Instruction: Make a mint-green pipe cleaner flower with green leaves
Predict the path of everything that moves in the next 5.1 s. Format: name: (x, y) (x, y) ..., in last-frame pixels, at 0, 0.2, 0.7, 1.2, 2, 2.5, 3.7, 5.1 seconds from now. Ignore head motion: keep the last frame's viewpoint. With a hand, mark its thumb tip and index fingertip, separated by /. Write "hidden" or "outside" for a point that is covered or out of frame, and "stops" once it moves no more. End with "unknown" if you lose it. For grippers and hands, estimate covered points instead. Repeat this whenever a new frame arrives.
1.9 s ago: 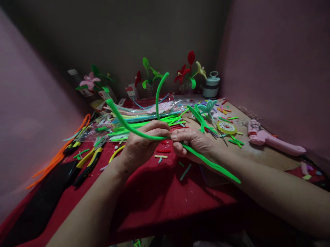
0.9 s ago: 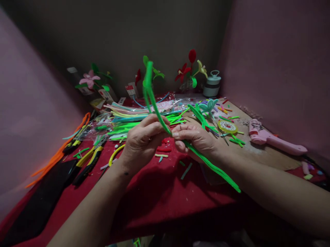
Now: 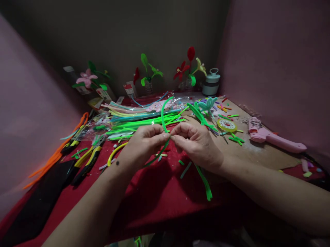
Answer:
bunch of green pipe cleaners: (170, 137) (169, 138) (172, 136) (169, 135) (181, 144) (178, 145) (150, 139) (167, 154)
left hand: (173, 136)/(162, 143) (172, 136)/(161, 142) (169, 133)/(169, 136) (170, 136)/(165, 142) (167, 133)/(169, 135) (168, 131)/(167, 133) (143, 124)/(141, 125) (159, 131)/(159, 134)
right hand: (172, 137)/(171, 140) (173, 137)/(172, 140) (173, 135)/(174, 136) (170, 139)/(172, 141) (170, 133)/(172, 135) (167, 134)/(170, 135) (178, 175)/(168, 175) (160, 138)/(161, 139)

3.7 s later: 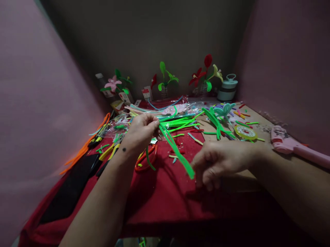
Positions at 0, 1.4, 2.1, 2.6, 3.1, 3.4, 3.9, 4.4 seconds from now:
bunch of green pipe cleaners: (169, 139) (185, 155) (188, 160) (196, 162) (198, 160) (201, 164) (196, 165) (201, 164)
left hand: (163, 125)/(162, 125) (178, 133)/(178, 135) (182, 132)/(178, 135) (181, 132)/(179, 135) (182, 134)/(182, 135) (185, 134)/(184, 134) (177, 138)/(172, 143) (184, 140)/(181, 141)
right hand: (198, 176)/(187, 175) (179, 140)/(180, 140) (179, 137)/(179, 139) (180, 144)/(178, 145) (182, 146)/(183, 152) (182, 147)/(183, 151) (181, 156)/(182, 162) (182, 153)/(183, 156)

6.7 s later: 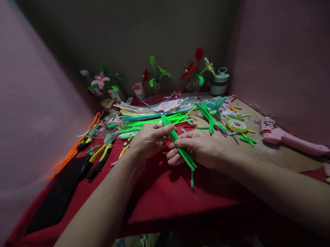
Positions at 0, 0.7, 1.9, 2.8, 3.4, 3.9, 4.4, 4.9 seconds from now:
bunch of green pipe cleaners: (177, 141) (183, 127) (184, 125) (185, 125) (185, 126) (183, 126) (186, 127) (177, 142)
left hand: (175, 127)/(167, 135) (188, 136)/(189, 136) (185, 135)/(181, 139) (190, 138)/(185, 139) (193, 137)/(188, 142) (189, 141)/(184, 146) (193, 141)/(189, 151) (170, 120)/(171, 122)
right hand: (174, 146)/(171, 149) (180, 128)/(178, 127) (179, 129)/(177, 126) (182, 126)/(180, 125) (181, 127)/(179, 125) (180, 129)/(177, 128) (184, 126)/(181, 127) (174, 146)/(173, 152)

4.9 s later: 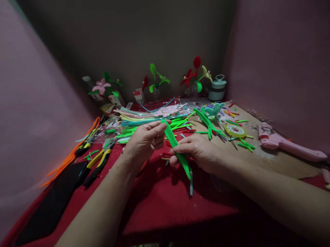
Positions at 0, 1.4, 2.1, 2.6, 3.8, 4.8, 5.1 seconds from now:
bunch of green pipe cleaners: (176, 148) (177, 151) (178, 151) (177, 150) (174, 139) (182, 152) (178, 141)
left hand: (169, 126)/(170, 128) (168, 127)/(166, 131) (168, 126)/(169, 128) (167, 127)/(162, 134) (171, 130)/(163, 134) (179, 151)/(179, 158) (174, 143)/(175, 147)
right hand: (173, 152)/(173, 158) (174, 155)/(175, 158) (175, 154)/(176, 158) (175, 154)/(177, 158) (178, 146)/(177, 151) (183, 154)/(185, 159) (184, 136)/(182, 139)

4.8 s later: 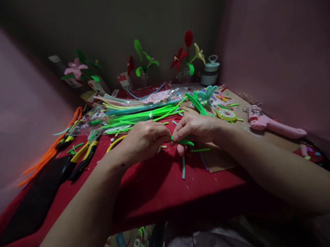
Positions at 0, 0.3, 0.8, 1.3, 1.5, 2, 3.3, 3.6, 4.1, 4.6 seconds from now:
bunch of green pipe cleaners: (173, 139) (168, 127) (168, 128) (170, 133) (170, 133) (173, 133) (166, 119) (168, 121) (168, 124) (166, 126)
left hand: (169, 137)/(169, 145) (164, 129)/(165, 134) (162, 130)/(165, 135) (167, 134)/(169, 138) (168, 134)/(170, 139) (170, 134)/(171, 139) (162, 123)/(165, 128) (164, 124)/(165, 132) (167, 127)/(166, 132) (160, 125)/(162, 130)
right hand: (174, 141)/(175, 145) (175, 121)/(172, 124) (170, 124)/(169, 128) (170, 135)/(175, 139) (172, 135)/(175, 139) (177, 130)/(176, 135) (169, 126)/(173, 123) (169, 128)/(175, 127) (170, 130)/(176, 137) (171, 119)/(174, 126)

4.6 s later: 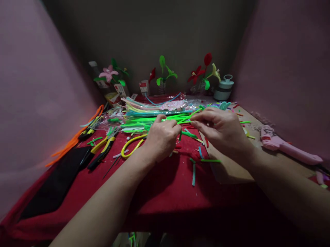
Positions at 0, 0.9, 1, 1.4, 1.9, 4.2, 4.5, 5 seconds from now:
bunch of green pipe cleaners: (181, 132) (176, 123) (177, 123) (181, 129) (178, 134) (184, 136) (184, 137) (180, 140)
left hand: (176, 131)/(177, 136) (183, 124)/(177, 132) (184, 126)/(178, 133) (180, 121)/(175, 130) (170, 113)/(169, 117) (188, 128)/(178, 137) (182, 120)/(170, 131) (171, 117)/(166, 121)
right hand: (190, 126)/(191, 133) (183, 131)/(185, 135) (183, 132)/(185, 137) (181, 135)/(189, 139) (181, 141)/(187, 143) (181, 136)/(182, 140) (180, 138)/(184, 143) (178, 141)/(182, 148)

